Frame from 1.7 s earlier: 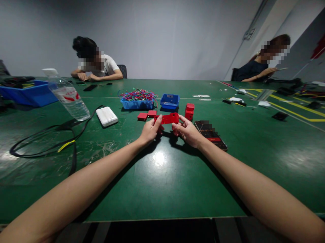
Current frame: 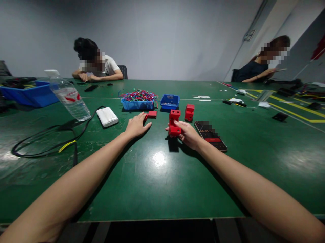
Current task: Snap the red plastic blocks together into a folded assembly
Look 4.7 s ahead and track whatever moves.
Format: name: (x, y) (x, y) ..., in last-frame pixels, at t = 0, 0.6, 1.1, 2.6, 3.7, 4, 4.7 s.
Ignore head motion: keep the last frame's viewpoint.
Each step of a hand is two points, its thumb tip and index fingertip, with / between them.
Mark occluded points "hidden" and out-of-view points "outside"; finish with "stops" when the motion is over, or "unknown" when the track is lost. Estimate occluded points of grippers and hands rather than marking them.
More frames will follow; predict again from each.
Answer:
red U-shaped plastic base block: (175, 124) (174, 125) (169, 132) (162, 124) (164, 126) stops
small flat red plastic block: (145, 117) (164, 127) hidden (176, 122) (177, 119) (176, 119) (180, 119)
left hand: (150, 122)/(147, 113) (163, 134)/(163, 131) (168, 146)/(169, 119) (163, 138)/(163, 114) (165, 140)/(164, 115) stops
right hand: (172, 120)/(170, 124) (171, 124)/(170, 125) (167, 130)/(166, 133) (179, 114)/(178, 121) (175, 120)/(178, 116) (177, 117)/(178, 118) (181, 112)/(180, 121)

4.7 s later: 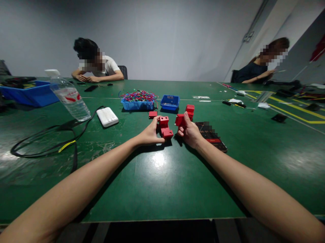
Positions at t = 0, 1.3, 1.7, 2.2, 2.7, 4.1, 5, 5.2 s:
small flat red plastic block: (181, 120) (176, 119) (175, 116) (175, 125) (176, 126) (168, 125) stops
right hand: (182, 113)/(181, 122) (180, 123)/(176, 121) (177, 122)/(178, 118) (170, 126)/(177, 129) (171, 126)/(172, 123) (164, 130)/(166, 126) (167, 128)/(163, 124) (166, 128)/(164, 126)

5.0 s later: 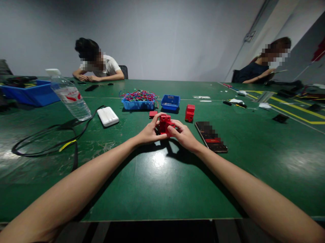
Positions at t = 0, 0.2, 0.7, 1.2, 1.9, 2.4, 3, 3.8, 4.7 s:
red U-shaped plastic base block: (165, 124) (165, 124) (163, 124) (166, 126) (167, 125) (167, 131) (166, 131) (166, 131) (165, 129)
small flat red plastic block: (170, 126) (171, 126) (168, 127) (168, 128) (169, 126) (171, 132) (170, 133) (170, 133) (168, 129)
small flat red plastic block: (153, 114) (153, 114) (153, 114) (153, 114) (153, 114) (153, 114) (154, 115) hidden (174, 134)
left hand: (169, 136)/(167, 115) (169, 137)/(167, 115) (169, 136)/(165, 115) (169, 140)/(169, 117) (171, 136)/(170, 118) (156, 121)/(152, 111) (159, 127)/(154, 114) (162, 134)/(164, 116) (168, 142)/(166, 119)
right hand: (167, 127)/(164, 124) (166, 128)/(164, 126) (170, 124)/(167, 125) (166, 129)/(168, 116) (167, 128)/(169, 118) (169, 127)/(167, 121) (168, 129)/(167, 121) (168, 129)/(167, 121) (169, 127)/(166, 124)

